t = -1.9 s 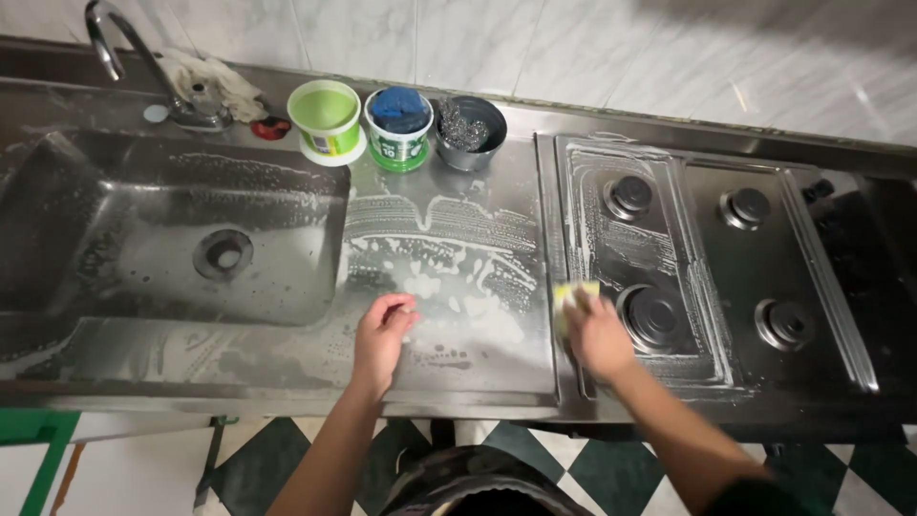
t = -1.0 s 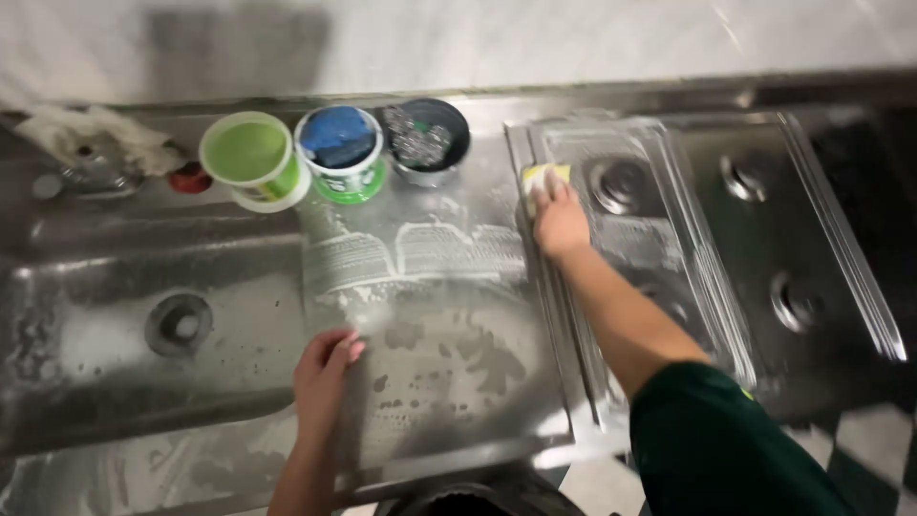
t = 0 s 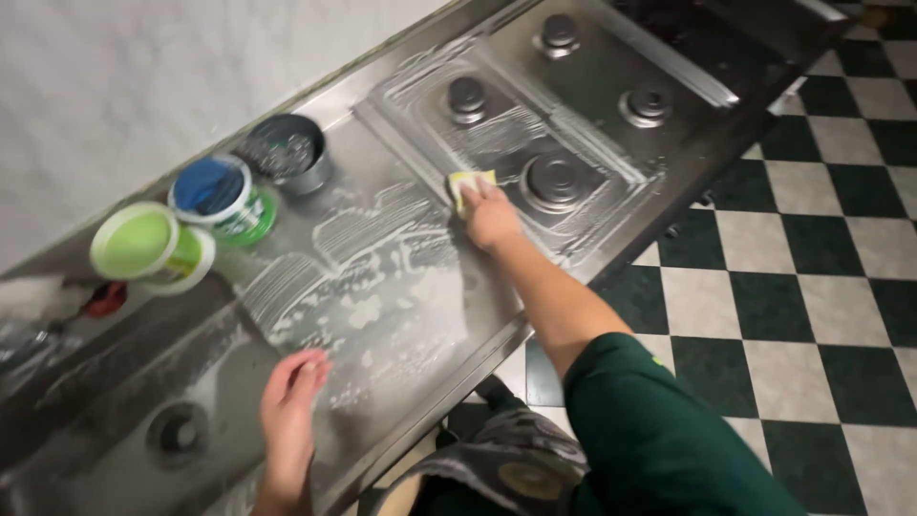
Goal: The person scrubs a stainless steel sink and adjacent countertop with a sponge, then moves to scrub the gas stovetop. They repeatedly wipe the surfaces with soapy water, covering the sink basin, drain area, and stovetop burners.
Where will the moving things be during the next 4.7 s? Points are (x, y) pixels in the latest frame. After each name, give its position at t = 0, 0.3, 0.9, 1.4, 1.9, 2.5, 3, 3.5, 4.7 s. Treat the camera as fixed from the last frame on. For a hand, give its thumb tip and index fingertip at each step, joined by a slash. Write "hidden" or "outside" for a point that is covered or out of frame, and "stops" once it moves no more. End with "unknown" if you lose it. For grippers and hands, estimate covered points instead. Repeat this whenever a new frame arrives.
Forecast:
yellow sponge: (471, 189) (555, 228) (604, 230) (574, 271) (732, 149) (748, 142) (742, 68) (749, 36) (671, 1)
left hand: (310, 364)/(316, 353) (325, 354)/(330, 344) (340, 337)/(345, 327) (378, 303)/(383, 297) (412, 291)/(413, 293) (446, 245)/(443, 250) (524, 183)/(522, 179) (679, 125)/(672, 124) (855, 56)/(838, 57)
right hand: (475, 213)/(464, 190) (554, 250)/(552, 231) (602, 255)/(598, 239) (585, 296)/(574, 262) (725, 166)/(721, 140) (738, 167)/(743, 135) (744, 92)/(740, 69) (767, 51)/(746, 45) (688, 13)/(667, 10)

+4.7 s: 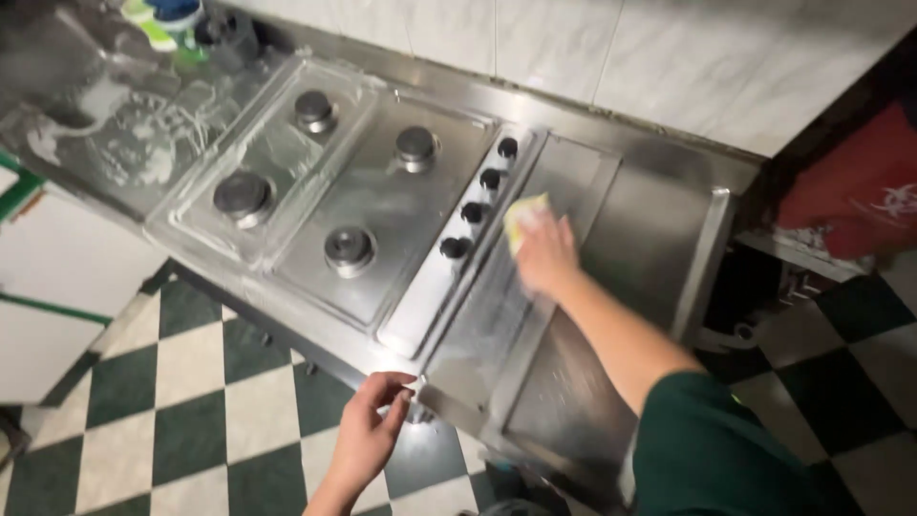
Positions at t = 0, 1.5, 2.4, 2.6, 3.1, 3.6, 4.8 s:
yellow sponge: (526, 221) (497, 443) (659, 347) (704, 240) (697, 272) hidden (471, 367)
left hand: (407, 394)/(409, 379) (488, 493)/(478, 473) (631, 476)/(619, 460) (641, 492)/(627, 475) outside/(612, 510) outside/(621, 510) outside
right hand: (523, 247)/(519, 224) (525, 450)/(494, 439) (681, 364)/(660, 355) (696, 269)/(683, 255) (693, 301)/(676, 283) outside (481, 381)/(468, 359)

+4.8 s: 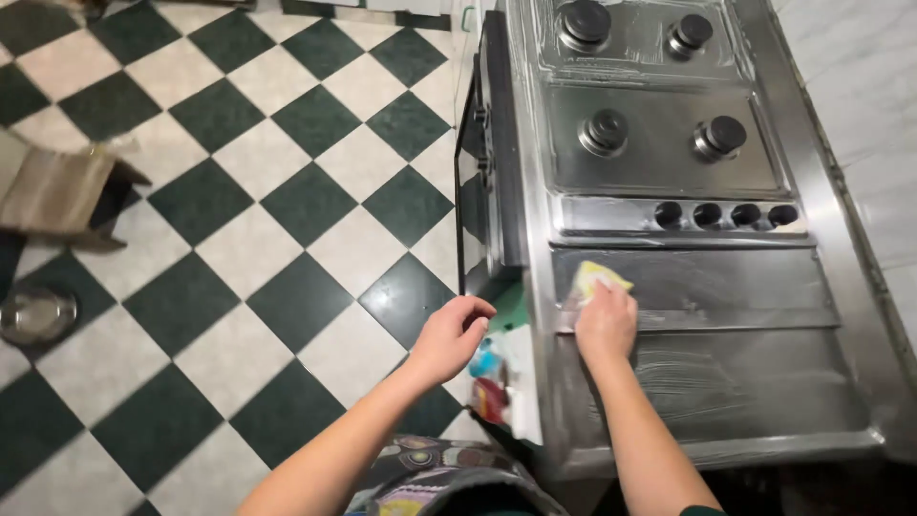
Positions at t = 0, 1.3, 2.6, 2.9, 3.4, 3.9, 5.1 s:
yellow sponge: (599, 284) (577, 60) (640, 58) (613, 38) (595, 33) (554, 86) (619, 35)
left hand: (483, 322)/(489, 312) (480, 28)/(485, 28) outside outside outside outside outside
right hand: (594, 300)/(603, 277) (568, 74)/(580, 65) (630, 59)/(642, 64) (610, 43)/(618, 33) (603, 37)/(609, 27) (545, 92)/(564, 82) (612, 43)/(625, 34)

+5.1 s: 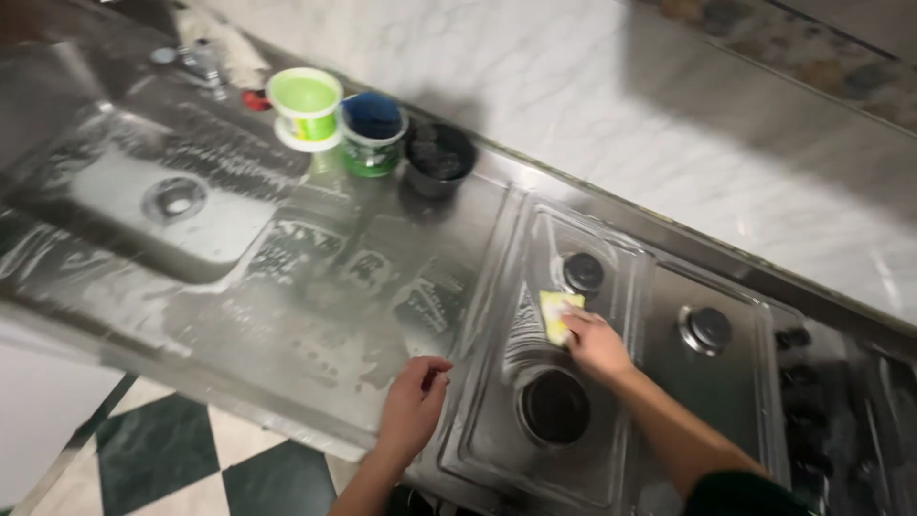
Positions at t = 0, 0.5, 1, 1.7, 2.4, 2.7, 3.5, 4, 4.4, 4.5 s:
yellow sponge: (562, 314) (614, 234) (539, 249) (657, 255) (666, 274) (590, 210) (722, 251) (719, 254) (716, 259) (760, 285)
left hand: (442, 376)/(444, 366) (451, 377)/(453, 367) (426, 377)/(433, 370) (462, 396)/(468, 387) (517, 428)/(513, 406) (520, 421)/(516, 401) (495, 417)/(493, 400) (509, 412)/(508, 400) stops
right hand: (572, 330)/(564, 308) (604, 242)/(612, 242) (524, 266)/(530, 252) (639, 268)/(642, 253) (652, 293)/(655, 284) (602, 224)/(593, 215) (729, 274)/(716, 260) (713, 254)/(716, 259) (702, 271)/(700, 266) (736, 290)/(731, 284)

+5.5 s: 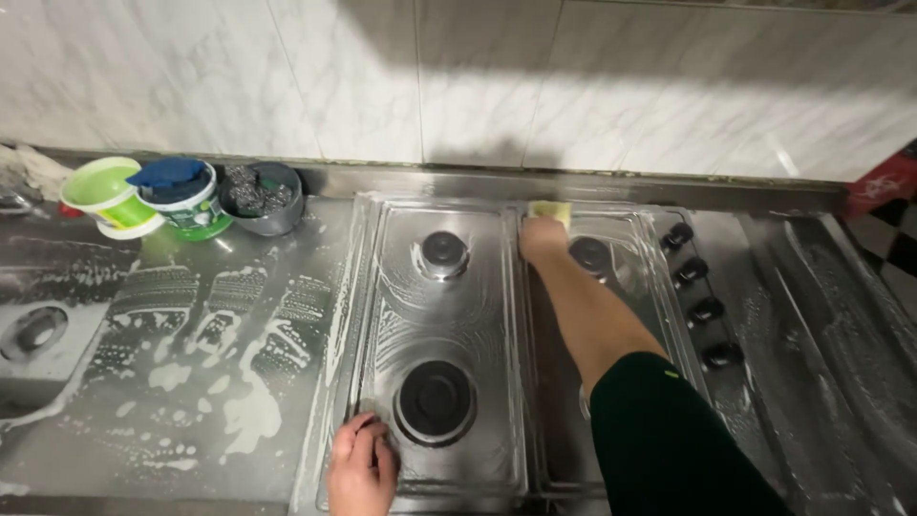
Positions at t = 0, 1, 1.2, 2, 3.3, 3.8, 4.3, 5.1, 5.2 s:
yellow sponge: (549, 216) (587, 227) (625, 260) (539, 251) (565, 400) (567, 364) (677, 408) (663, 407) (636, 354)
left hand: (379, 441)/(383, 429) (386, 449)/(390, 436) (385, 448)/(388, 435) (396, 444)/(396, 430) (399, 450)/(400, 435) (403, 453)/(405, 438) (401, 450)/(402, 437) (406, 452)/(408, 441) (407, 454)/(409, 443)
right hand: (528, 236)/(533, 236) (609, 243)/(586, 237) (636, 285)/(616, 268) (550, 288)/(537, 268) (559, 441)/(549, 418) (556, 393)/(560, 387) (678, 437)/(671, 402) (679, 441)/(661, 431) (661, 385)/(641, 373)

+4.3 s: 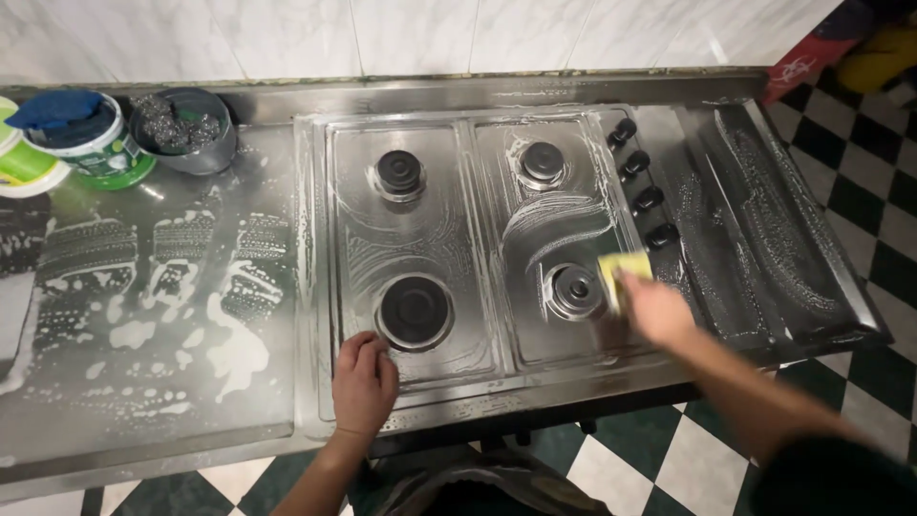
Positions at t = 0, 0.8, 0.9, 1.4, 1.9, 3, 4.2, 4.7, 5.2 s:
yellow sponge: (625, 275) (613, 277) (587, 235) (624, 278) (520, 273) (564, 353) hidden (653, 348) (393, 399)
left hand: (384, 355)/(384, 343) (391, 356)/(390, 346) (392, 357)/(391, 347) (389, 358)/(389, 350) (385, 367)/(386, 357) (374, 361)/(376, 349) (341, 349)/(333, 336) (314, 423)/(305, 413) (383, 437)/(374, 423)
right hand: (627, 299)/(620, 271) (627, 302)/(612, 297) (611, 258)/(593, 251) (638, 317)/(618, 286) (517, 303)/(517, 290) (548, 377)/(554, 350) (343, 436)/(335, 422) (654, 375)/(645, 359) (420, 435)/(407, 404)

